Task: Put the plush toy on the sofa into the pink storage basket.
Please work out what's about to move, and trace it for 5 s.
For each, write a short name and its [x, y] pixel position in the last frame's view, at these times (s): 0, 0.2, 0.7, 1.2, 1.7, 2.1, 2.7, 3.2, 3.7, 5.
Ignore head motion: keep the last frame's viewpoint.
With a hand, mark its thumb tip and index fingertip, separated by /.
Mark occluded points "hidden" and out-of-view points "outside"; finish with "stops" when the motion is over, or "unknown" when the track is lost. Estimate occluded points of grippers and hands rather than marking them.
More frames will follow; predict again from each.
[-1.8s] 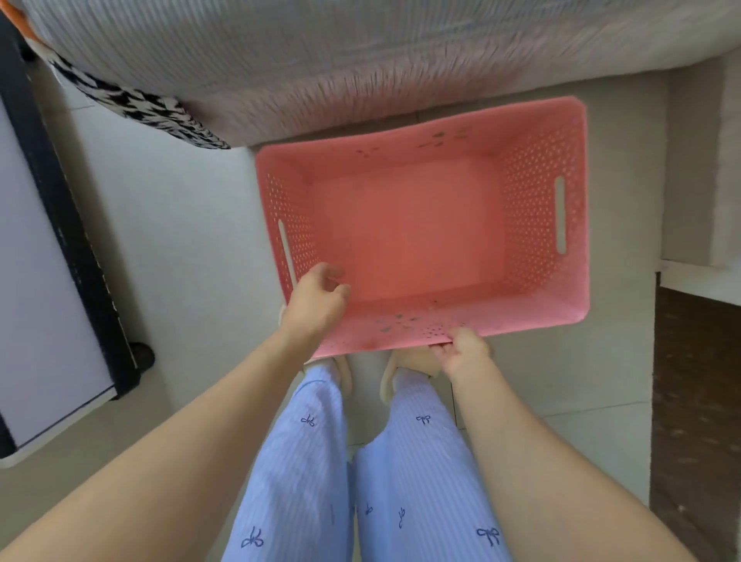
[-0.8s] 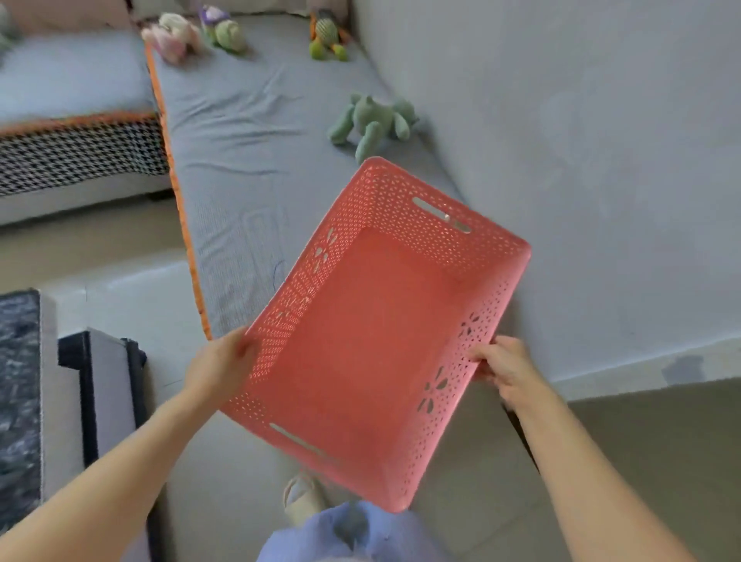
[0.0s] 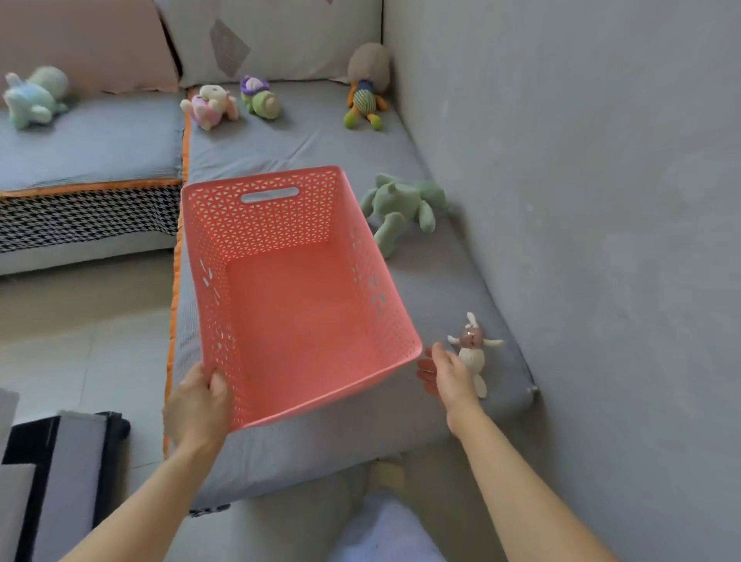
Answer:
pink storage basket: [295, 299] [317, 277] [306, 280] [313, 280] [300, 265] [297, 228] [292, 228] [299, 219] [297, 256] [97, 321]
small cream bunny with sequin dress: [472, 350] [472, 350] [470, 340] [449, 292] [304, 234] [131, 147] stops
green teddy bear: [399, 206] [399, 206] [399, 206] [399, 206] [399, 206] [399, 206] [400, 203] [366, 95] [297, 256] [120, 89]
left hand: [211, 371]/[221, 383] [261, 338]/[268, 348] [274, 343]/[269, 342] [265, 331]/[262, 338] [231, 303]/[230, 306] [235, 255]/[232, 259] [235, 259]/[230, 262] [236, 259]/[237, 259] [248, 319]/[249, 300] outside
right hand: [434, 344]/[419, 354] [450, 342]/[447, 351] [456, 347]/[461, 329] [442, 283]/[452, 263] [304, 222]/[311, 198] [380, 202]/[383, 200] [397, 192]/[396, 193] [375, 70]/[375, 84] [314, 245]/[318, 244] [215, 387]/[204, 381]

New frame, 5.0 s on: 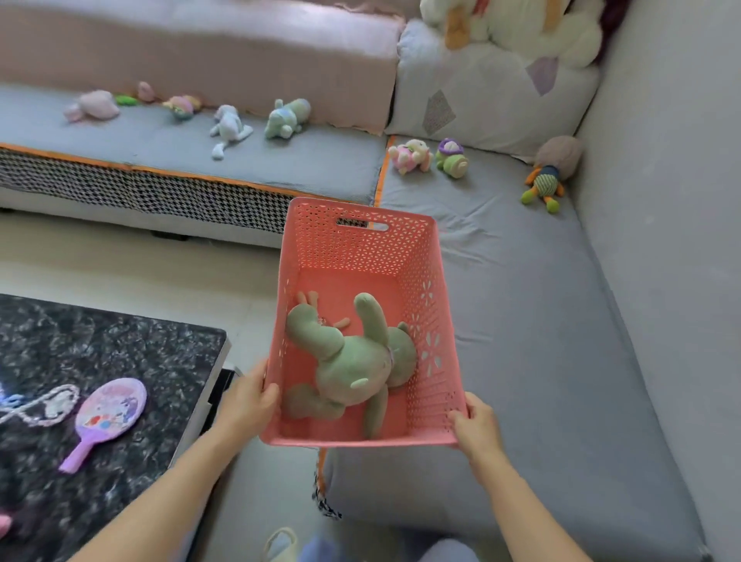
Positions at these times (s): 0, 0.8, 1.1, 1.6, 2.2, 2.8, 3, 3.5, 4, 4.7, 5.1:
pink storage basket: [361, 324] [297, 220] [307, 173] [332, 110] [350, 89] [357, 102] [360, 103] [359, 99] [364, 100] stops
cream bunny in pink outfit: [409, 155] [409, 155] [409, 155] [409, 155] [409, 155] [407, 158] [409, 168] [400, 74] [461, 146] stops
green turtle plush with purple shell: [450, 159] [450, 159] [450, 159] [450, 159] [450, 159] [450, 159] [450, 159] [450, 159] [450, 161] [435, 132] [434, 128]
left hand: [270, 385]/[283, 376] [219, 261]/[231, 253] [243, 197]/[255, 191] [281, 129]/[288, 128] [312, 108]/[316, 108] [388, 133]/[385, 127] [390, 138]/[388, 130] [390, 132]/[389, 125] [392, 136]/[392, 128] [397, 141]/[394, 131] [396, 145]/[394, 134]
right hand: [452, 421]/[441, 411] [378, 289]/[364, 275] [365, 233]/[357, 222] [375, 154]/[369, 150] [383, 126]/[378, 122] [409, 141]/[415, 142] [410, 155]/[416, 151] [404, 67]/[416, 61] [440, 138]/[452, 134] [429, 103]/[448, 103] [390, 88]/[394, 84]

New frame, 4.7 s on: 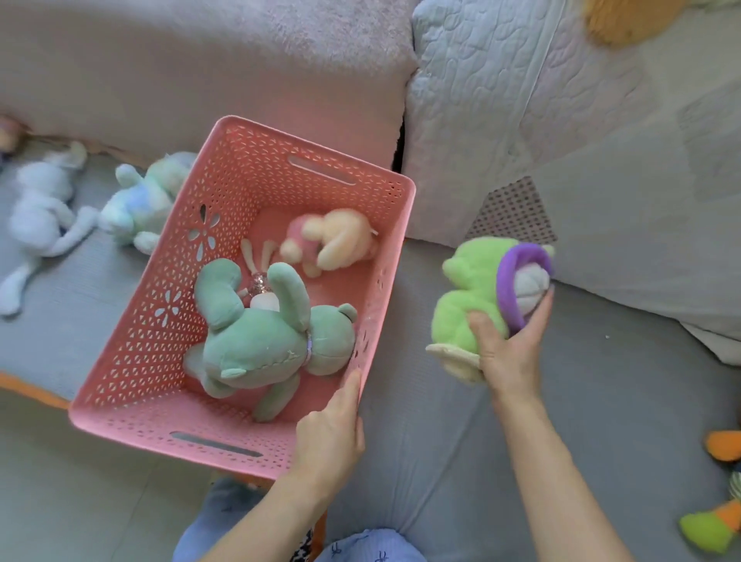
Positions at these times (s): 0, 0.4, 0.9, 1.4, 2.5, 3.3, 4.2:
pink storage basket: [255, 301] [249, 303] [290, 306] [513, 386] [509, 395] stops
green turtle plush with purple shell: [489, 299] [484, 270] stops
orange plush with fuzzy gray hair and striped pants: [722, 492] [722, 492] [722, 492] [722, 492] hidden [481, 506] [440, 459]
left hand: [350, 405]/[353, 354] [343, 426]/[352, 364] [359, 367]/[377, 316] [528, 538]/[588, 466] outside [544, 473]/[571, 398] [411, 455]/[454, 396]
right hand: [467, 312]/[540, 278] [334, 265]/[363, 214] [562, 383]/[576, 361] [708, 478]/[726, 470] unknown

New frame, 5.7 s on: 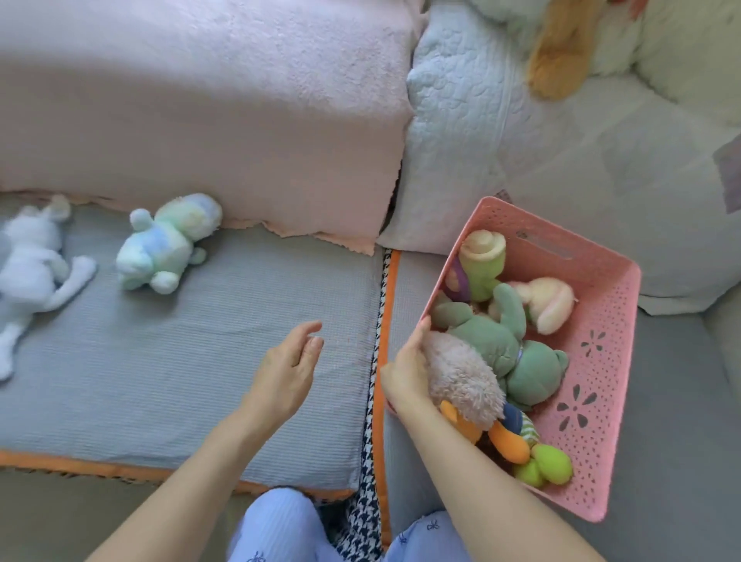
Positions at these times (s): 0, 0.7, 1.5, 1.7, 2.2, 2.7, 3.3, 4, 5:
pink storage basket: [519, 353] [446, 366] [239, 278] [161, 250] [173, 239] [169, 239] [181, 256] [183, 262] outside
pastel tie-dye dinosaur plush: [166, 243] [166, 243] [166, 243] [166, 243] [180, 239] [164, 285] [212, 237] [217, 275] [90, 259]
left hand: [317, 337]/[322, 323] [202, 357]/[221, 341] [70, 268]/[93, 265] [50, 233]/[72, 231] [145, 250]/[137, 230] [112, 284]/[114, 289] [137, 226]/[146, 232] [148, 287]/[182, 286] outside
right hand: [387, 365]/[432, 315] [337, 463]/[375, 403] [153, 360]/[169, 304] [89, 348]/[120, 291] [95, 357]/[131, 299] [92, 351]/[128, 295] [82, 363]/[127, 318] [59, 368]/[108, 311] outside

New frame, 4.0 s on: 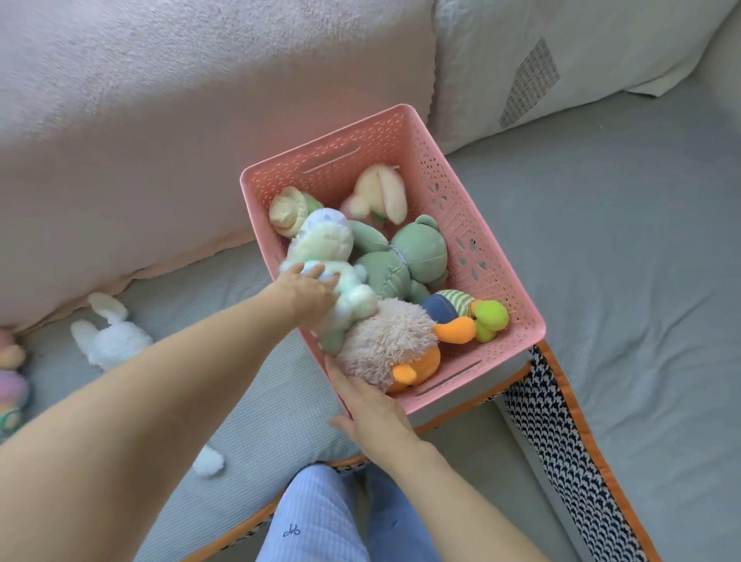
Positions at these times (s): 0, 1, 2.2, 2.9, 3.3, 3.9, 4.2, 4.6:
pink storage basket: [391, 264] [260, 315] [242, 333] [225, 330] [162, 361] [79, 373] [89, 378] [88, 384]
pastel tie-dye dinosaur plush: [328, 272] [215, 329] stops
white long-eared rabbit plush: [119, 345] [119, 345] [132, 212] [328, 273] stops
rainbow plush doll: [10, 382] [10, 382] [10, 382] [10, 382] [1, 369] [27, 393] [32, 377] [51, 423]
left hand: [322, 312]/[335, 296] [136, 420]/[133, 401] outside outside outside outside outside outside
right hand: [332, 414]/[324, 349] [224, 461]/[189, 401] [181, 476]/[159, 414] [176, 480]/[140, 420] [100, 495]/[69, 432] [29, 550]/[3, 476] [50, 528]/[10, 475] [47, 536]/[11, 477]

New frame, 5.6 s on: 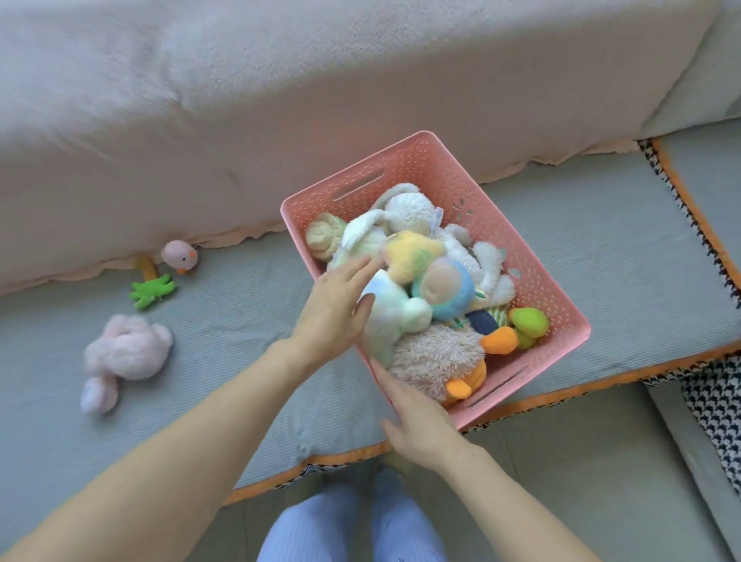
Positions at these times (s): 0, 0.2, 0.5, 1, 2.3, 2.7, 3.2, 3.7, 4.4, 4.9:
pink storage basket: [434, 284] [436, 283] [371, 300] [248, 317] [240, 315] stops
pale pink rabbit plush: [125, 356] [125, 356] [125, 356] [132, 355] [330, 355] [324, 354] [336, 362] stops
small palm tree plush: [152, 285] [152, 285] [152, 285] [152, 285] [152, 285] [152, 285] [152, 285] [154, 282] [82, 226] [236, 257]
left hand: [371, 294]/[379, 264] [242, 326]/[252, 301] [117, 367]/[128, 347] [92, 366]/[95, 336] [308, 363]/[302, 341] [260, 321]/[288, 302] [102, 260]/[125, 249] [123, 291]/[145, 264] [86, 227]/[65, 198] [233, 239]/[250, 197]
right hand: [384, 415]/[370, 347] [358, 373]/[349, 323] [276, 356]/[267, 325] [158, 397]/[170, 360] [240, 437]/[240, 436] [309, 367]/[325, 331] [195, 292]/[233, 264] [174, 318]/[227, 285] [189, 321]/[227, 286] [186, 325]/[220, 290]

